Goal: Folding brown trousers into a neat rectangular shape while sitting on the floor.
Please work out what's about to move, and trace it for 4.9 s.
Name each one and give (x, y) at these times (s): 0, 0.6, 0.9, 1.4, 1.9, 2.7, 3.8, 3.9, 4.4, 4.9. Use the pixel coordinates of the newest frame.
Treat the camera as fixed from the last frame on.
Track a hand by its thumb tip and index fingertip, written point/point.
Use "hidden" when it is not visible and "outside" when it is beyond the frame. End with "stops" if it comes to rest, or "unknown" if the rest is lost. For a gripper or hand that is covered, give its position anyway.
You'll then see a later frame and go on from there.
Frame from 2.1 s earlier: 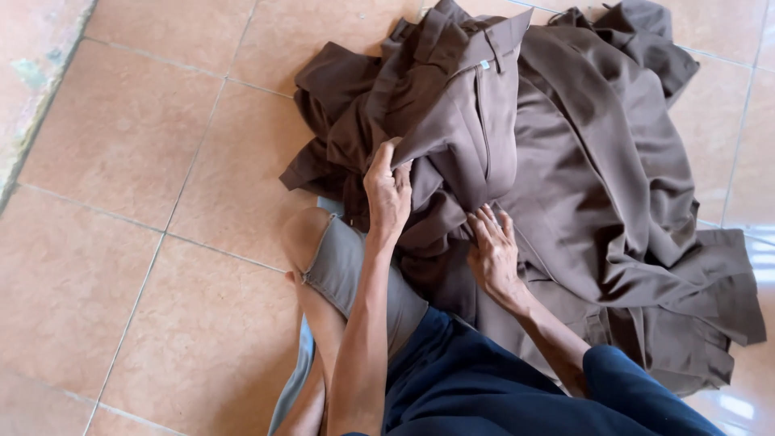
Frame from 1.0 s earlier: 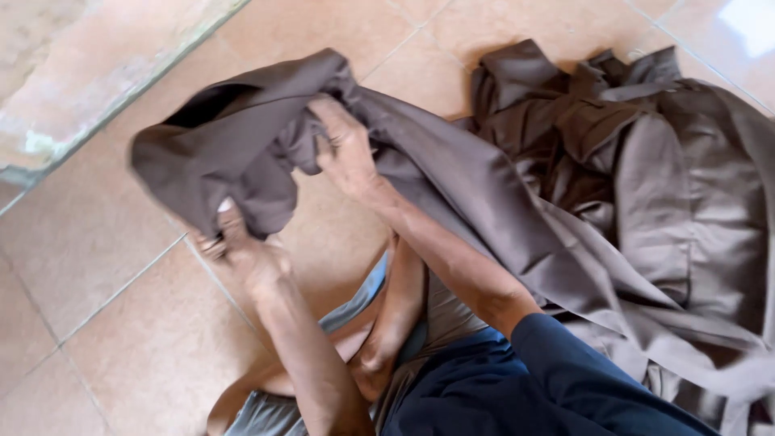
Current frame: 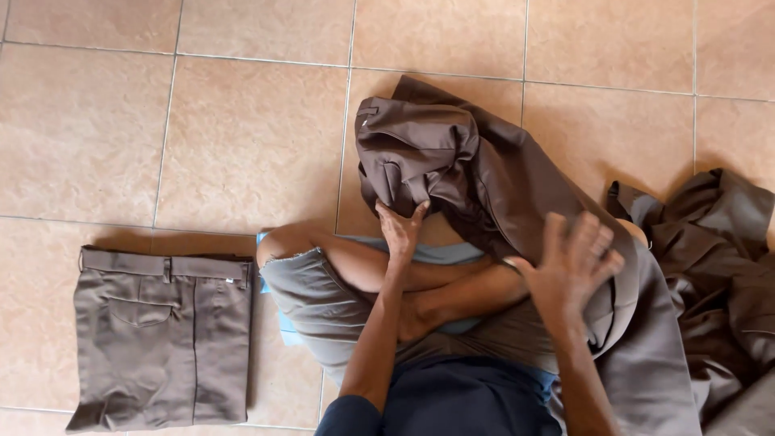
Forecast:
brown trousers: (496, 176) (480, 168) (468, 167) (460, 148) (416, 137) (413, 154) (387, 165) (385, 168) (370, 160) (403, 168)
left hand: (423, 203)/(381, 200) (405, 182)/(393, 168) (411, 212)/(375, 199) (393, 205)/(366, 186) (381, 175)/(369, 153) (425, 223)/(411, 192) (354, 130)/(354, 150) (338, 93)/(348, 108) (389, 192)/(373, 175) (376, 192)/(373, 190)
right hand: (505, 256)/(546, 218) (536, 124)/(530, 151) (521, 251)/(570, 210) (556, 168)/(557, 187) (440, 208)/(448, 197) (458, 164)/(484, 131) (481, 208)/(485, 206) (483, 233)/(480, 232) (432, 189)/(449, 181) (518, 148)/(529, 146)

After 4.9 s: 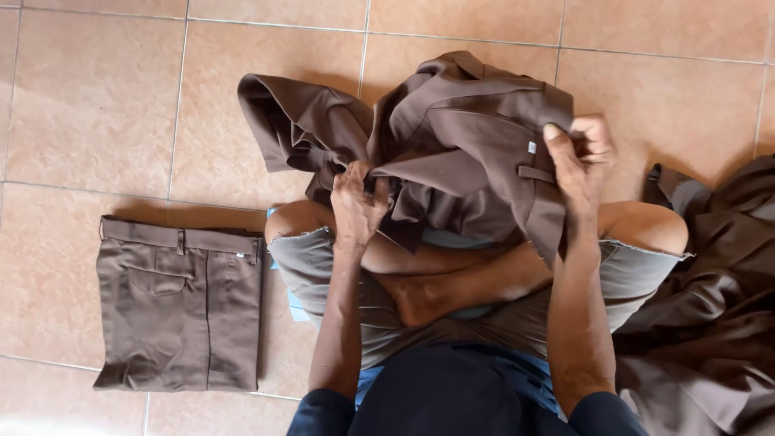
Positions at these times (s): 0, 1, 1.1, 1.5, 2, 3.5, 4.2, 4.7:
brown trousers: (412, 151) (408, 138) (400, 142) (400, 147) (392, 161) (390, 147) (398, 145) (393, 157)
left hand: (382, 177)/(378, 176) (465, 207)/(443, 142) (469, 217)/(468, 157) (455, 250)/(459, 202) (485, 267)/(485, 225) (458, 177)/(460, 158) (463, 164)/(462, 158) (472, 177)/(480, 157)
right hand: (543, 130)/(556, 128) (511, 196)/(549, 149) (507, 215)/(541, 162) (477, 250)/(478, 233) (492, 254)/(487, 244) (508, 193)/(516, 196) (512, 203)/(512, 195) (509, 200)/(510, 191)

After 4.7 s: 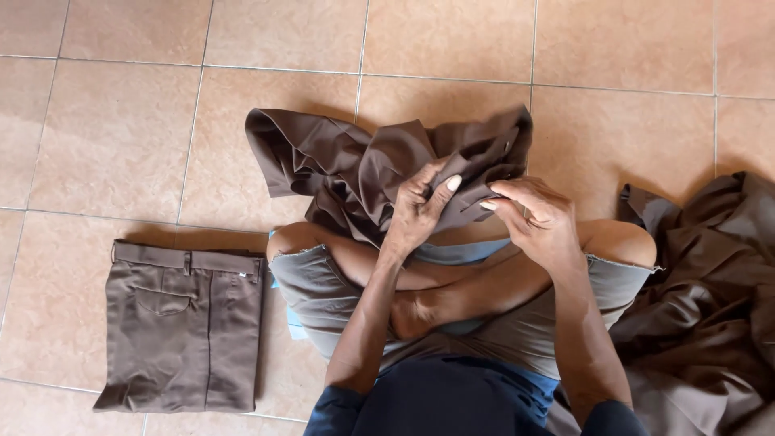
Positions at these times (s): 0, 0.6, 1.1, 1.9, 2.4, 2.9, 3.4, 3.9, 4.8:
brown trousers: (387, 163) (388, 177) (401, 178) (406, 176) (409, 189) (404, 187) (397, 172) (397, 174) (405, 159)
left hand: (457, 182)/(463, 164) (466, 205)/(469, 183) (471, 234)/(450, 170) (440, 187)/(437, 178) (367, 163)/(362, 165) (355, 162)/(351, 164) (416, 159)/(411, 151) (480, 206)/(484, 193) (472, 132)/(465, 129)
right hand: (490, 200)/(490, 192) (488, 207)/(493, 178) (495, 223)/(496, 204) (497, 213)/(508, 182) (522, 306)/(518, 241) (481, 296)/(475, 271) (507, 239)/(511, 221) (505, 230)/(502, 215) (417, 184)/(414, 174)

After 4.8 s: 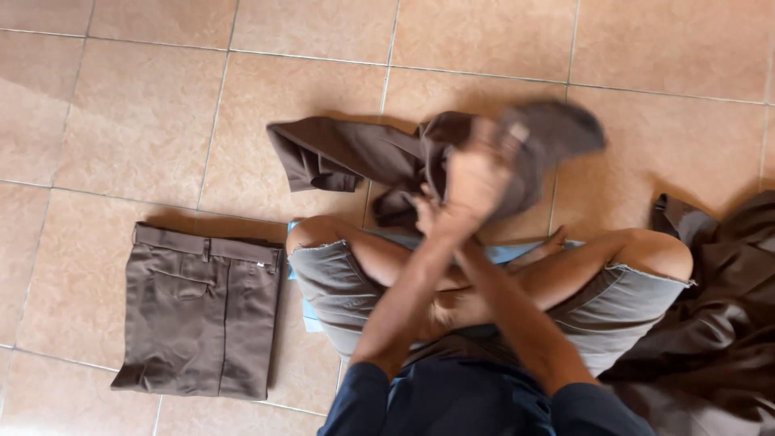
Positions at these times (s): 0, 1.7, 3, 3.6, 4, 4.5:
brown trousers: (436, 157) (509, 131) (512, 131) (518, 126) (514, 131) (516, 135)
left hand: (518, 135)/(511, 131) (354, 182)/(347, 189) (350, 173)/(333, 179) (348, 171)/(330, 175) (337, 172)/(315, 182) (511, 192)/(502, 161)
right hand: (442, 182)/(440, 173) (610, 208)/(627, 215) (557, 179)/(560, 167) (553, 177)/(555, 168) (568, 171)/(568, 172) (557, 159)/(556, 163)

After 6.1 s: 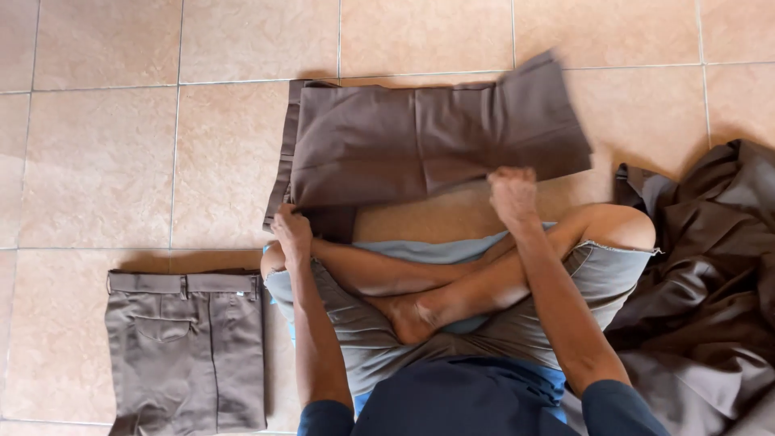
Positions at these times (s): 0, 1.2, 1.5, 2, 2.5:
brown trousers: (424, 139) (377, 156) (366, 167) stops
left hand: (291, 212)/(295, 206) (354, 185)/(339, 154) (344, 195)/(325, 166) (349, 205)/(330, 178) (365, 174)/(363, 162)
right hand: (496, 185)/(496, 185) (492, 175)/(500, 163) (500, 179)/(513, 171) (500, 155)/(511, 148) (509, 172)/(519, 168)

